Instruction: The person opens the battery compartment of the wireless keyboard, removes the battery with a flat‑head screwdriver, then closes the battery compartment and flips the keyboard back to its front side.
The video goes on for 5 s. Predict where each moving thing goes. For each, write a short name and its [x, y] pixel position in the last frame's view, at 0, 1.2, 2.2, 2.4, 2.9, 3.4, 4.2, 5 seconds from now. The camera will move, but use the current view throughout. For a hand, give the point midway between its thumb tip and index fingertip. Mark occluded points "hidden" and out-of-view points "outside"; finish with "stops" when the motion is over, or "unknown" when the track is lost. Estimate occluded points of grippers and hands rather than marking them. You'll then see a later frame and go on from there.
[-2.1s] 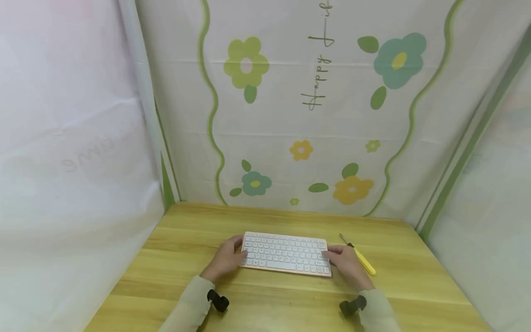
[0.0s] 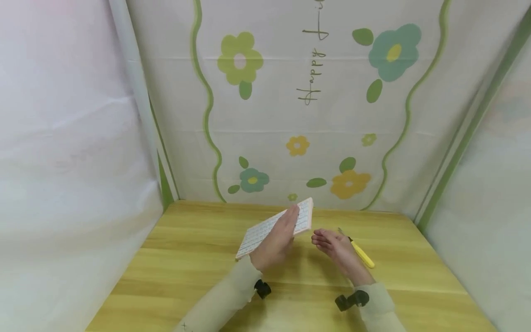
pink wireless keyboard: [274, 229] [276, 228] [283, 255] stops
pink battery cover: hidden [308, 221] [314, 241] [314, 242] [313, 242] [310, 242] hidden hidden
left hand: [294, 222] [238, 218] [245, 263] [244, 263] [241, 263] [243, 255] stops
right hand: [318, 234] [316, 240] [325, 261] [327, 262] [329, 258] [316, 245] [311, 247] [311, 247]

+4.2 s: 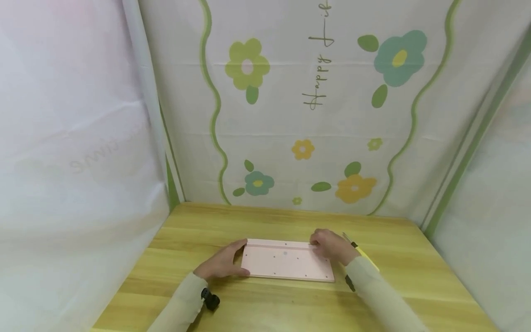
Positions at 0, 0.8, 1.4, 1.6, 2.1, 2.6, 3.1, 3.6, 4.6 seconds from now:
right hand: [315, 251] [315, 250] [315, 249] [316, 249] [318, 247] [318, 239] [316, 239] [330, 234] [364, 257]

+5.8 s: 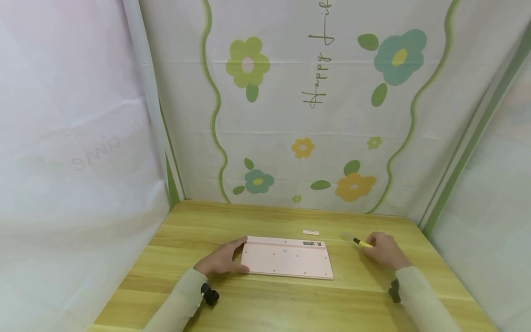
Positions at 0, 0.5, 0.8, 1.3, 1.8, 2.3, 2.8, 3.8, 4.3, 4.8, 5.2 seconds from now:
yellow-handled screwdriver: [365, 244] [363, 238] [354, 235] [336, 237] [329, 235] [318, 233] [325, 232] [340, 240] [352, 237] [353, 242] [350, 244]
right hand: [367, 251] [366, 244] [357, 242] [340, 241] [335, 239] [323, 237] [331, 238] [341, 245] [355, 244] [356, 247] [353, 249]

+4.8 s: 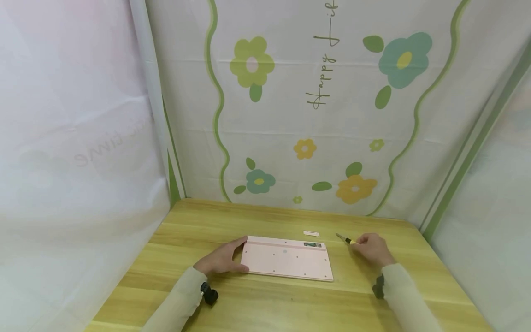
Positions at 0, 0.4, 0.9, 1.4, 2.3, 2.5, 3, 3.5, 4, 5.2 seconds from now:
green battery: [311, 244] [311, 244] [311, 244] [311, 244] [311, 244] [311, 244] [310, 235] [291, 233] stops
right hand: [356, 249] [353, 251] [352, 247] [331, 246] [315, 250] [315, 249] [315, 239] [295, 235] [292, 234] [313, 232]

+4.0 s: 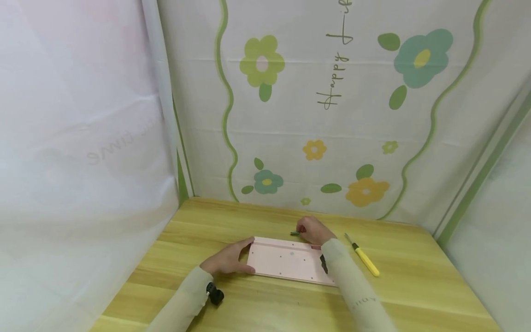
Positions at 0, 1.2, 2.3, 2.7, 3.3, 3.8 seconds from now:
pink battery cover: [318, 236] [318, 236] [320, 237] [319, 243] [321, 247] [321, 247]
right hand: [299, 236] [321, 234] [324, 240] [323, 244] [322, 248] [321, 249]

